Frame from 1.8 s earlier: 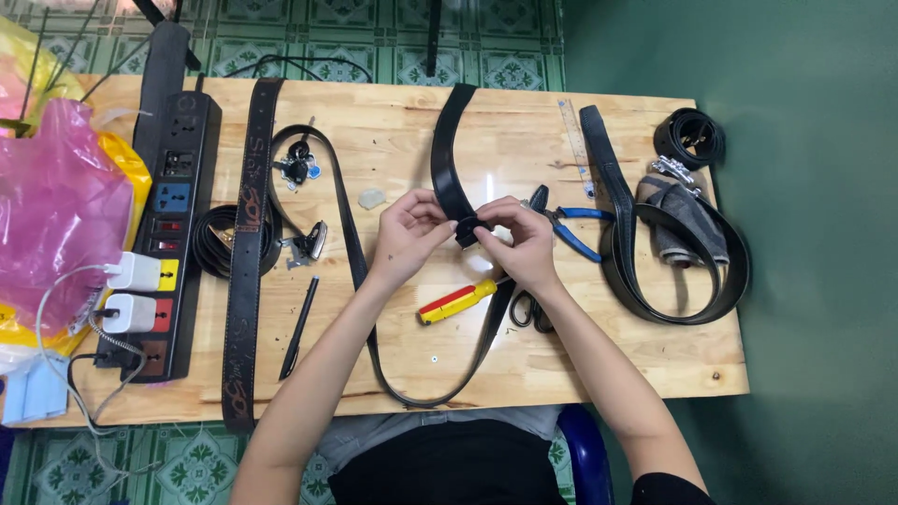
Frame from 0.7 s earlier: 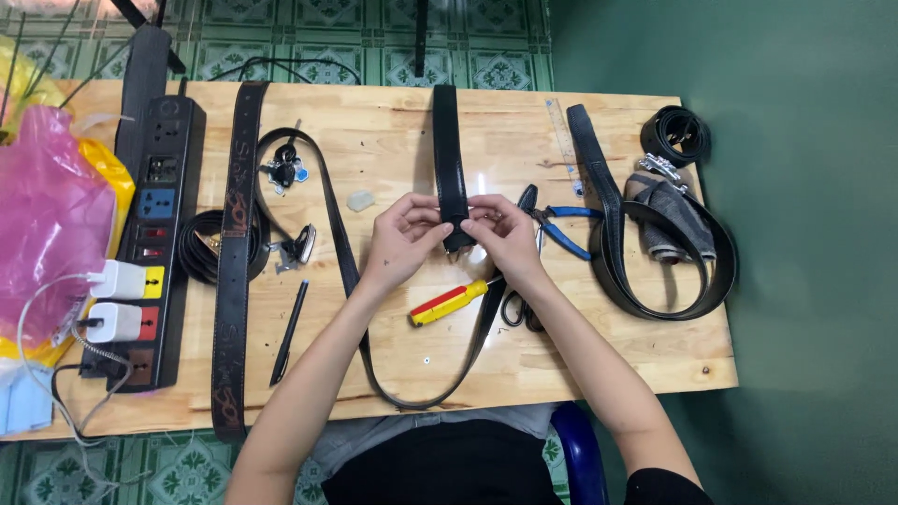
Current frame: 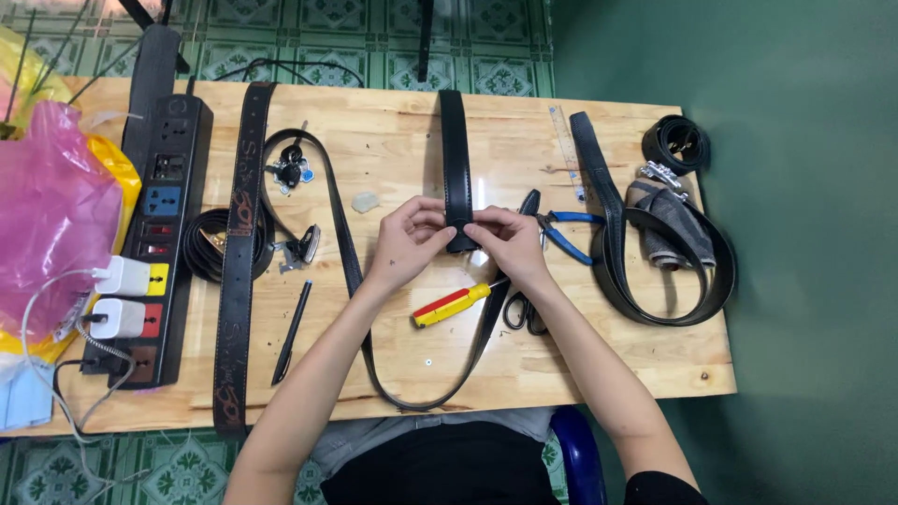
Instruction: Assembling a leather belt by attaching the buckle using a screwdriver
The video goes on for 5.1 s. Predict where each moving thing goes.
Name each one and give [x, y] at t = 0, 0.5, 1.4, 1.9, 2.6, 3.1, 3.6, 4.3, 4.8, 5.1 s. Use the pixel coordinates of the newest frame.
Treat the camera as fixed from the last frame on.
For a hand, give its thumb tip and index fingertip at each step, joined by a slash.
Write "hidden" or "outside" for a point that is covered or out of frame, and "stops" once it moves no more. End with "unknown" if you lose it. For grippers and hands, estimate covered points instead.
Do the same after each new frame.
black leather belt with metal pin buckle: [457, 177] [448, 175] [442, 182] [447, 185] [450, 185] [450, 185] [451, 187] [445, 189] [443, 188] [433, 181]
left hand: [453, 233]/[449, 203] [447, 220]/[438, 195] [440, 220]/[441, 204] [451, 232]/[458, 210] [451, 234]/[460, 208] [450, 234]/[459, 211] [452, 240]/[458, 216] [449, 235]/[456, 221] [443, 231]/[447, 212] [434, 211]/[435, 191]
right hand: [469, 229]/[468, 213] [486, 211]/[484, 189] [499, 224]/[496, 223] [483, 220]/[477, 219] [462, 230]/[457, 229] [456, 231]/[454, 226] [456, 234]/[454, 228] [454, 234]/[459, 229] [434, 304]/[459, 288] [432, 319]/[444, 297]

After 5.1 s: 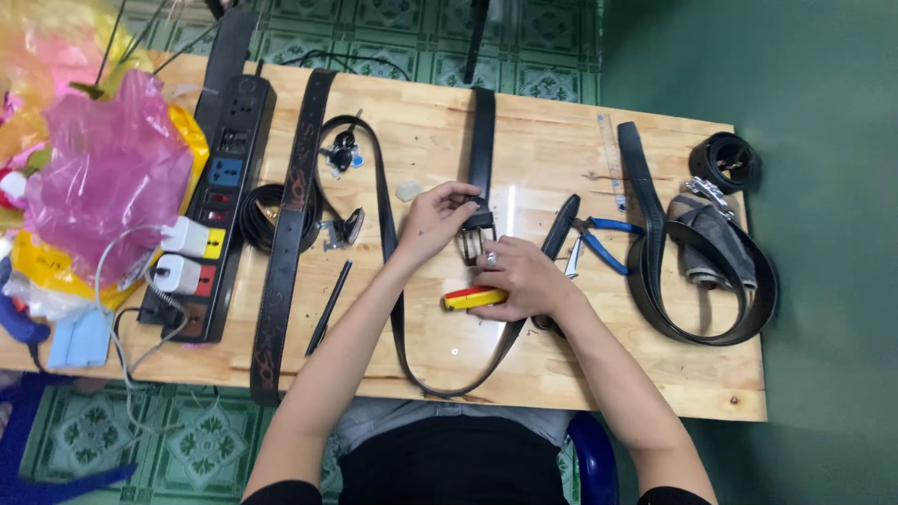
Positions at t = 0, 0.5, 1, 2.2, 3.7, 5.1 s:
yellow and red screwdriver: [481, 296] [546, 283] [576, 234] [558, 239] [576, 220] [556, 243]
left hand: [476, 204]/[480, 186] [479, 212]/[483, 195] [480, 215]/[486, 197] [481, 216]/[487, 199] [480, 218]/[486, 199] [475, 215]/[489, 208]
right hand: [466, 307]/[480, 287] [529, 273]/[543, 258] [593, 255]/[590, 228] [559, 254]/[564, 225] [593, 226]/[591, 207] [523, 235]/[525, 219]

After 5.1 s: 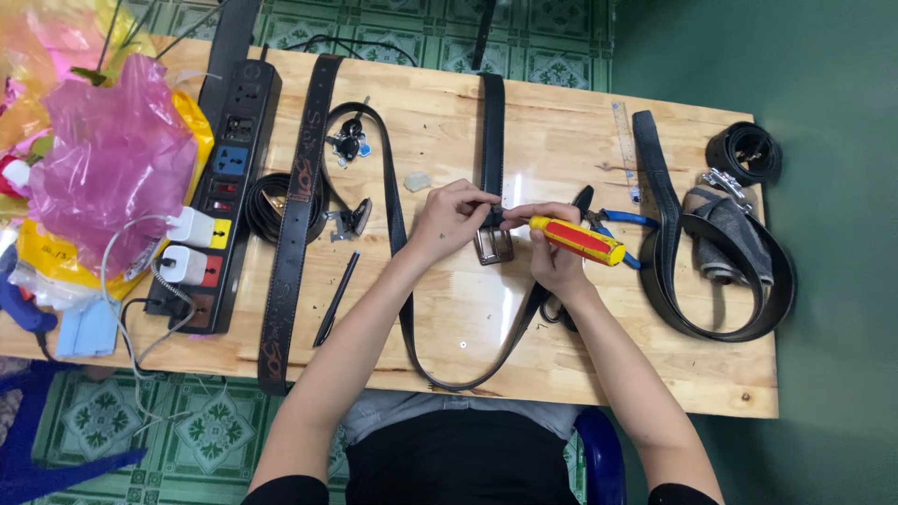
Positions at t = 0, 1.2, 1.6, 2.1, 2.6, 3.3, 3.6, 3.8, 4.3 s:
black leather belt with metal pin buckle: [491, 170] [495, 166] [509, 149] [509, 172] [506, 178] stops
yellow and red screwdriver: [567, 236] [557, 222] [507, 198] [522, 208] [544, 185] [541, 193] [546, 220] [536, 203] [547, 193]
left hand: [484, 206]/[498, 198] [493, 214]/[501, 197] [516, 251]/[522, 238] [510, 245]/[517, 239] [519, 260]/[516, 234] [518, 256]/[517, 231] stops
right hand: [534, 227]/[537, 210] [517, 215]/[519, 188] [507, 222]/[511, 215] [513, 228]/[517, 226] [519, 217]/[507, 208] [522, 218]/[510, 232] [510, 234]/[516, 230] [513, 227]/[507, 232] [518, 225]/[515, 223]

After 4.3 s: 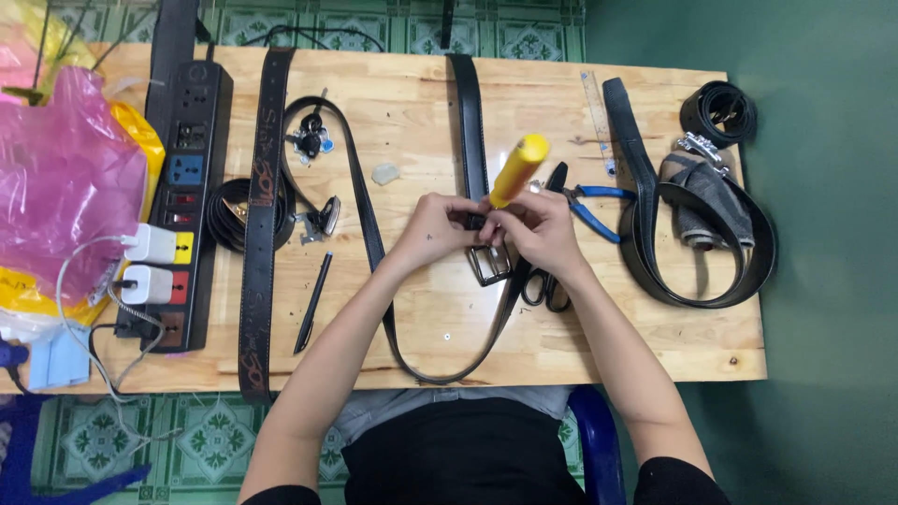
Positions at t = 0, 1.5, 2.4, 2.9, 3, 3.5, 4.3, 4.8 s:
yellow and red screwdriver: [514, 177] [513, 184] [528, 196] [518, 162] [519, 164] [509, 186] [518, 180] [508, 166]

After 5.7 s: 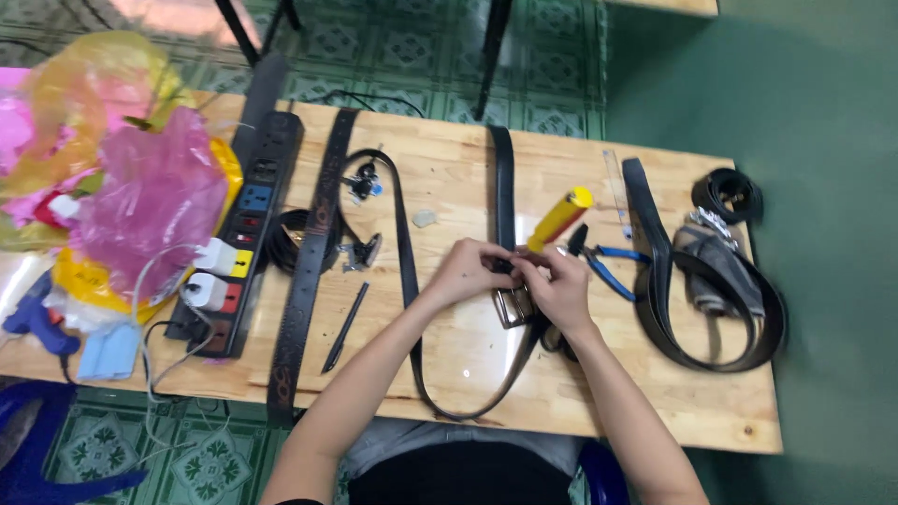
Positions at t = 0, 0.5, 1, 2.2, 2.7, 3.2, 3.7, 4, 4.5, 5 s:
black leather belt with metal pin buckle: [504, 219] [506, 216] [506, 215] [505, 215] [510, 214] [476, 199] [483, 199] [466, 193] stops
yellow and red screwdriver: [554, 224] [554, 245] [562, 255] [549, 232] [601, 193] [540, 206] [549, 213] stops
left hand: [514, 289]/[516, 262] [519, 288]/[518, 260] [521, 283]/[522, 256] [521, 287]/[515, 260] [521, 275]/[499, 206] [477, 230]/[488, 213] [467, 218]/[489, 208] [458, 210]/[472, 192] [453, 212]/[468, 198] [455, 214]/[468, 199]
right hand: [511, 256]/[518, 255] [517, 257]/[527, 263] [516, 260]/[517, 258] [516, 253]/[518, 258] [566, 238]/[563, 231] [543, 250]/[544, 241] [549, 251]/[551, 247] [551, 260]/[569, 235] [523, 255]/[526, 251] [507, 260]/[506, 261]

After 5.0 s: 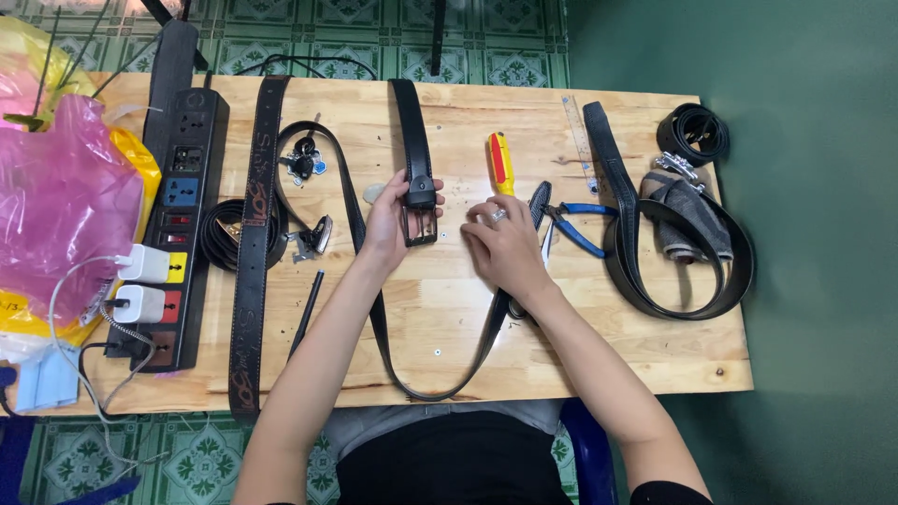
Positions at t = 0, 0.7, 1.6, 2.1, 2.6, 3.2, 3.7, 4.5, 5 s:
black leather belt with metal pin buckle: [418, 164] [440, 164] [446, 170] [443, 170] [432, 188] [431, 190] [451, 181] [447, 178] [444, 180]
left hand: [408, 184]/[421, 167] [433, 196]/[447, 175] [462, 224]/[460, 184] [454, 218]/[456, 183] [437, 194]/[449, 176] [433, 191]/[437, 166] [466, 239]/[453, 172] [462, 225]/[434, 157] [458, 229]/[434, 159]
right hand: [465, 230]/[465, 231] [497, 212]/[497, 214] [464, 245]/[481, 225] [473, 233]/[483, 214] [458, 273]/[452, 270] [490, 233]/[479, 226] [510, 213]/[504, 207] [463, 242]/[482, 198] [464, 242]/[477, 202]

